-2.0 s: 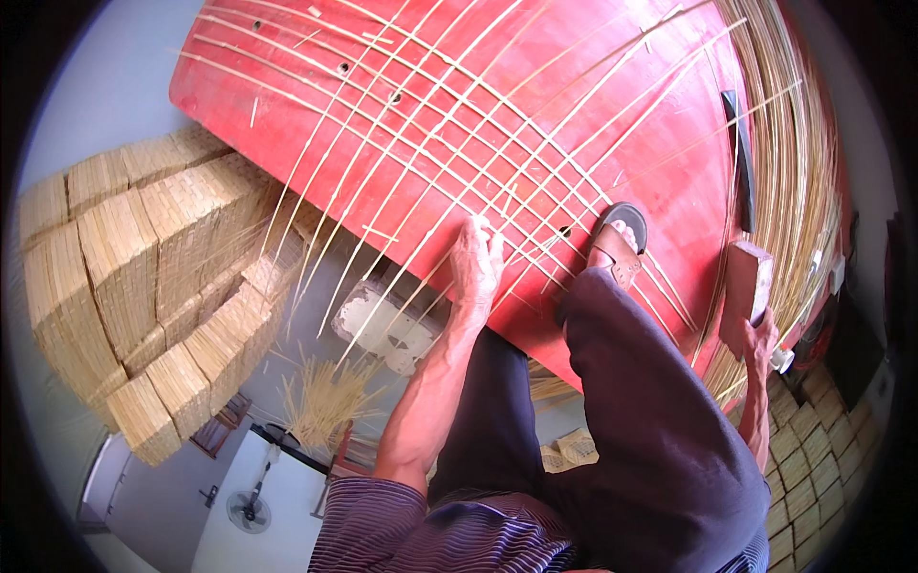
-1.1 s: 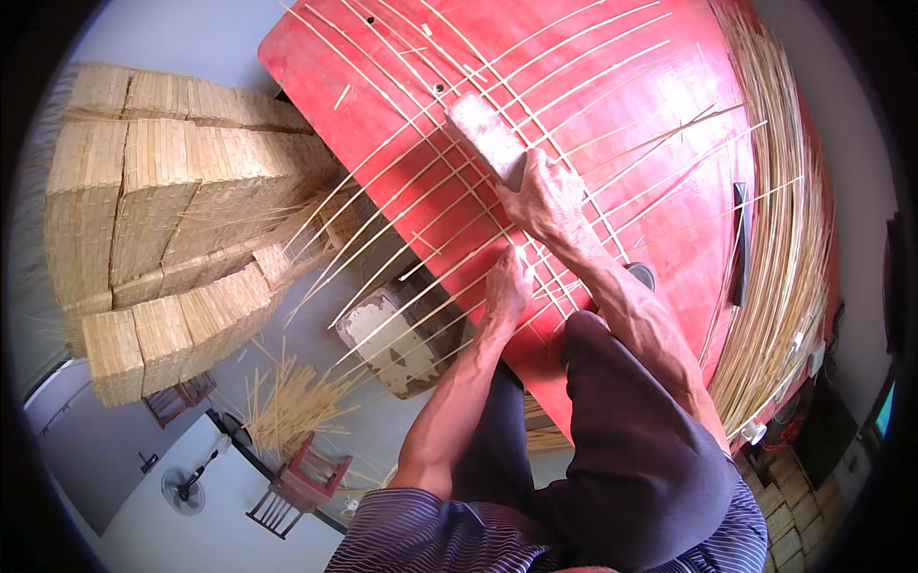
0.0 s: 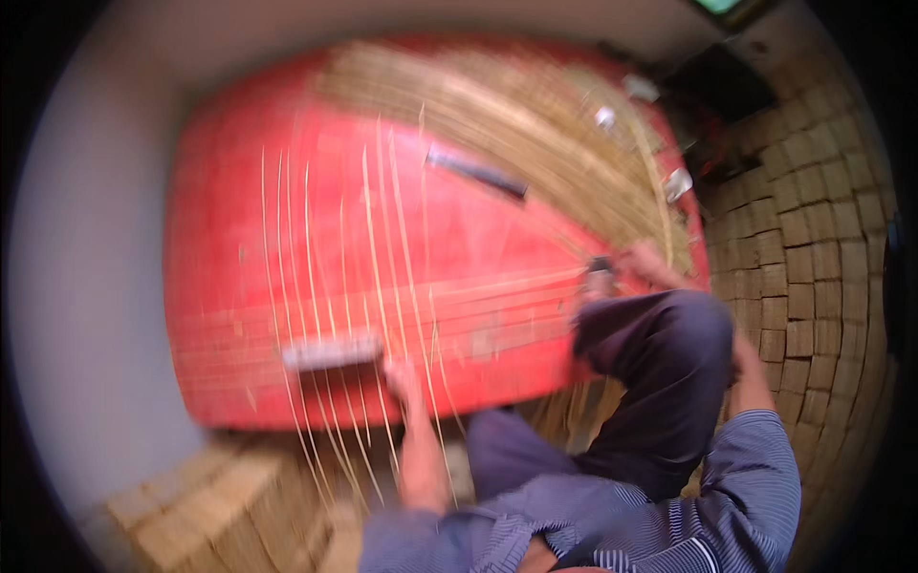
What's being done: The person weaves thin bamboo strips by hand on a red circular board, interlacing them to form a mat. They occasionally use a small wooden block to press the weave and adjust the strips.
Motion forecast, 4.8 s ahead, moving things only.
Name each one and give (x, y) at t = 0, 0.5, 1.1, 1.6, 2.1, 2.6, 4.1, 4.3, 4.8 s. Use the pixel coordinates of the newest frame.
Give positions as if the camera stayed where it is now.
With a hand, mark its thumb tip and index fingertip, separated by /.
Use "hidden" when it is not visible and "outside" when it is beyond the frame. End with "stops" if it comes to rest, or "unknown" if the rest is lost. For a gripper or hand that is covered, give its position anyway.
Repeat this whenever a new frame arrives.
lattice of thin bamboo strips: (366, 322) (393, 328) (388, 329) (389, 337) (404, 328) (393, 326) stops
left hand: (420, 350)/(411, 354) (431, 364)/(423, 366) (431, 353)/(426, 357) (428, 356)/(426, 362) (439, 358)/(431, 357) (440, 357)/(434, 357) (439, 357)/(433, 357) (440, 347)/(435, 359) (442, 344)/(436, 356)
right hand: (632, 261)/(636, 258) (533, 337)/(538, 331) (501, 345)/(503, 338) (499, 347)/(501, 338) (504, 351)/(503, 345) (488, 351)/(491, 349) (459, 358)/(464, 360) (482, 342)/(484, 338) (468, 343)/(475, 342)

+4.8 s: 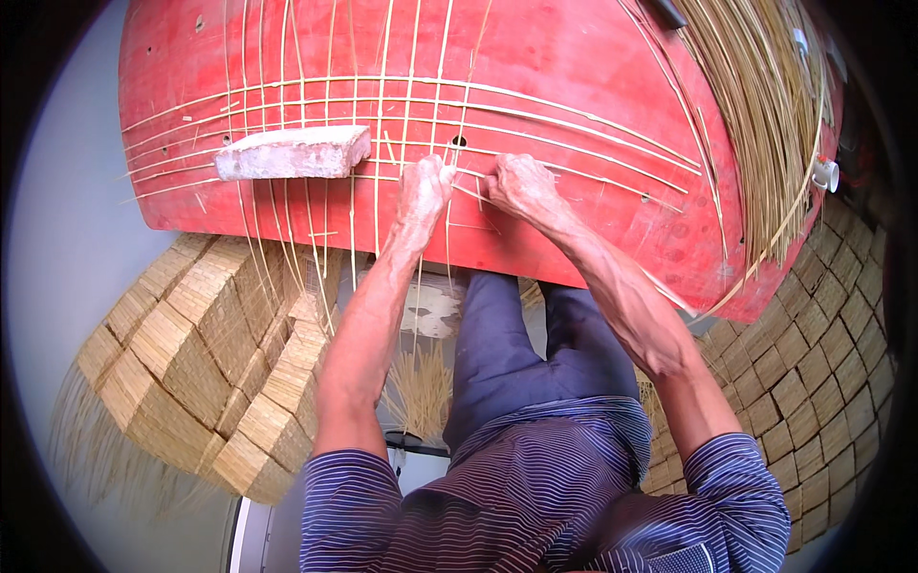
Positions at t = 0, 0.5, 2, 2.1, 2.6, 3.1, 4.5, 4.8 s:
left hand: (454, 164)/(441, 177) (453, 166)/(442, 175) (456, 143)/(441, 153) (455, 141)/(441, 152) (457, 125)/(443, 146) (460, 124)/(439, 151) (460, 108)/(444, 118) (452, 107)/(441, 118)
right hand: (492, 176)/(503, 178) (463, 178)/(473, 186) (471, 159)/(474, 161) (463, 163)/(470, 163) (502, 138)/(506, 132) (482, 132)/(490, 136) (486, 109)/(496, 113) (471, 111)/(475, 115)

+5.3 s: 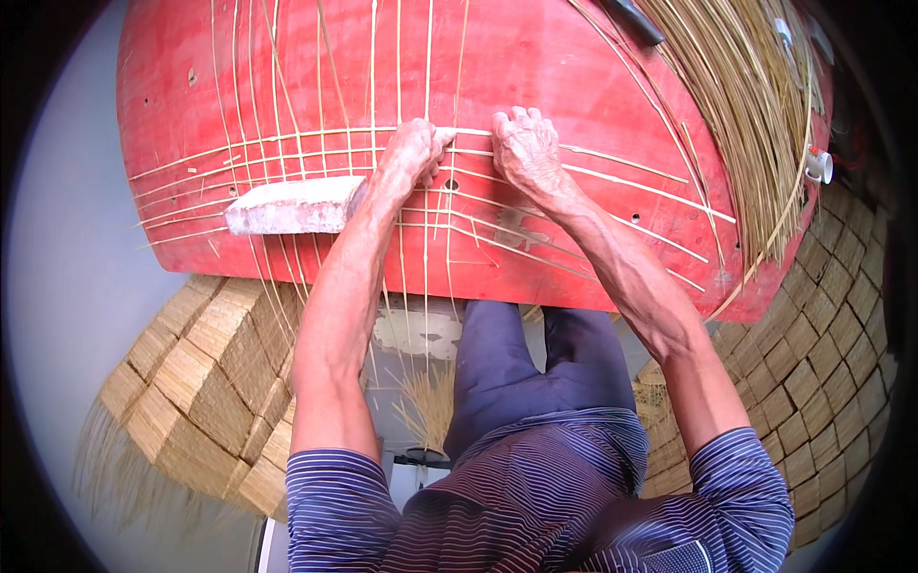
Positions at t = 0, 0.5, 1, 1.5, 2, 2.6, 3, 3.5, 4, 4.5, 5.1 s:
wide split-ended bamboo strip: (803, 163) (803, 163) (803, 163) (803, 163) (803, 163) (803, 163) (803, 163) (803, 163) (803, 163) (756, 228) (813, 269)
lattice of thin bamboo strips: (373, 169) (374, 164) (358, 172) (342, 178) (362, 160) (362, 167) (371, 171) (370, 170) (367, 175) (374, 182) (378, 174)
left hand: (458, 132)/(441, 160) (455, 132)/(440, 151) (436, 138)/(425, 162) (429, 133)/(416, 160) (451, 131)/(436, 162) (454, 131)/(439, 162) (455, 136)/(443, 163) (456, 135)/(444, 162) (445, 134)/(437, 158) (392, 138)/(391, 148) (781, 309)/(768, 291)
right hand: (504, 137)/(503, 131) (492, 132)/(496, 132) (439, 138)/(445, 137) (456, 142)/(460, 134) (491, 135)/(493, 127) (468, 140)/(477, 134) (474, 144)/(478, 138) (467, 138)/(473, 138) (711, 239)/(709, 240) (709, 303)/(711, 305) (754, 361)/(745, 366)

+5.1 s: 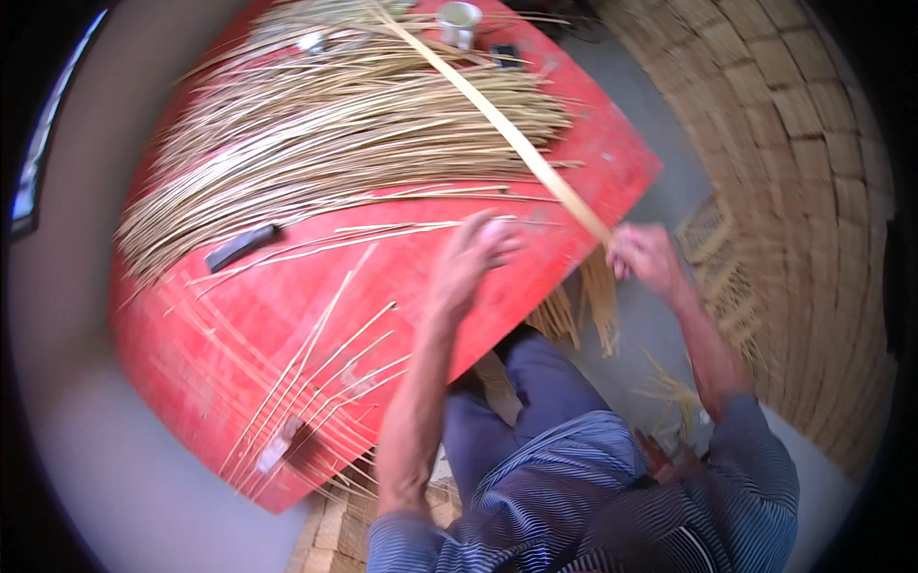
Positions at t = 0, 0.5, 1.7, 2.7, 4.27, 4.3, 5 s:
wide split-ended bamboo strip: (495, 117) (276, 297) (310, 521) (391, 422) (378, 433) (380, 433) (367, 436)
left hand: (483, 223)/(490, 212) (252, 290)/(271, 272) (367, 496)/(380, 481) (407, 440)/(409, 439) (377, 448)/(388, 446) stops
right hand: (617, 243)/(616, 258) (627, 253)/(629, 261) (378, 504)/(363, 482) (437, 394)/(447, 396) (422, 410)/(423, 406) (425, 410)/(424, 406) (417, 417)/(409, 412)

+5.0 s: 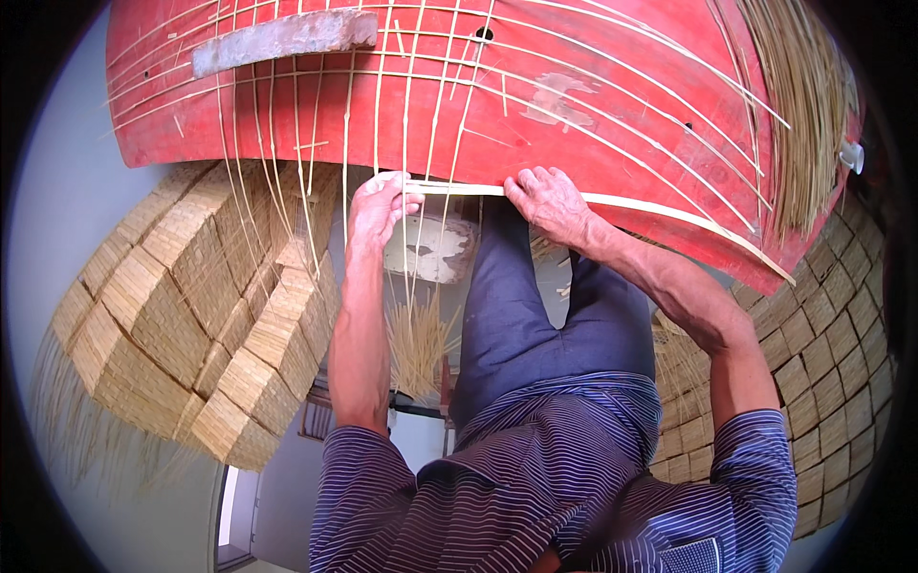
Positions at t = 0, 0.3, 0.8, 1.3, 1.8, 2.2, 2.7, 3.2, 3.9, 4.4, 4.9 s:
wide split-ended bamboo strip: (581, 198) (578, 196) (556, 190) (555, 190) (541, 186) (540, 184) (527, 184) (525, 181) (507, 173) (471, 163) (463, 159)
left hand: (399, 174)/(406, 176) (374, 174)/(375, 169) (345, 177)/(344, 175) (343, 168)/(351, 166) (335, 168)/(339, 164) (336, 171)/(333, 161) (307, 172)/(304, 161) (294, 166)/(303, 161) (282, 157)/(291, 156) (254, 160)/(259, 164) (246, 148)/(259, 153)
right hand: (524, 203)/(516, 185) (540, 191)/(545, 186) (553, 186)/(557, 194) (551, 187)/(550, 195) (536, 183)/(541, 192) (543, 183)/(546, 192) (552, 188)/(556, 196) (555, 186)/(560, 196) (529, 174)/(534, 186) (554, 175)/(561, 189) (555, 179)/(565, 190)

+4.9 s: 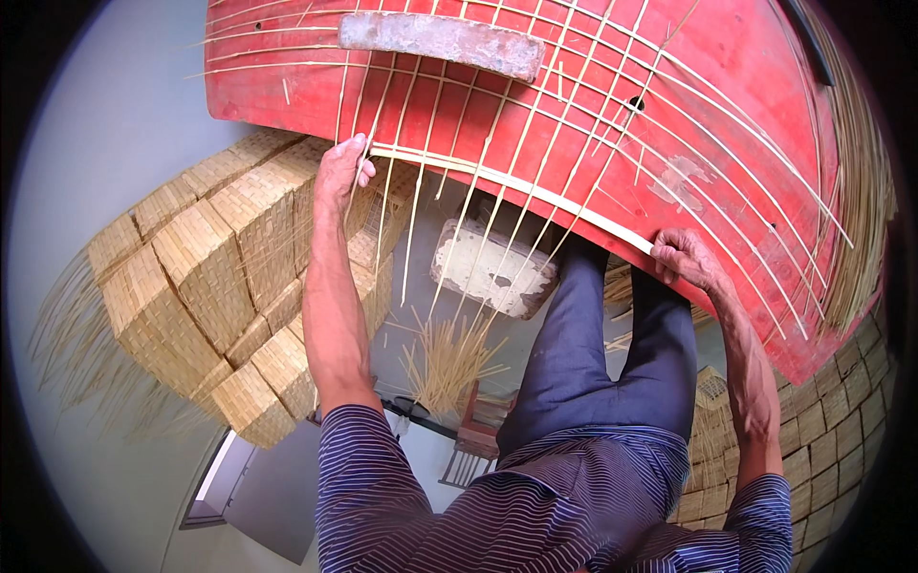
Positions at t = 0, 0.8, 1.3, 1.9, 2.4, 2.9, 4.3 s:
wide split-ended bamboo strip: (577, 209) (566, 196) (573, 180) (553, 167) (553, 157) (559, 157) (548, 145)
left hand: (361, 136)/(371, 145) (363, 132)/(365, 131) (360, 104)/(361, 101) (363, 100)/(362, 100) (366, 98)/(363, 99) (366, 94)/(366, 94) (436, 105)/(452, 71)
right hand: (655, 249)/(660, 261) (652, 242)/(658, 252) (647, 226)/(658, 219) (577, 173)/(580, 154) (575, 165)/(582, 144) (573, 164)/(582, 145) (585, 149)/(588, 142)

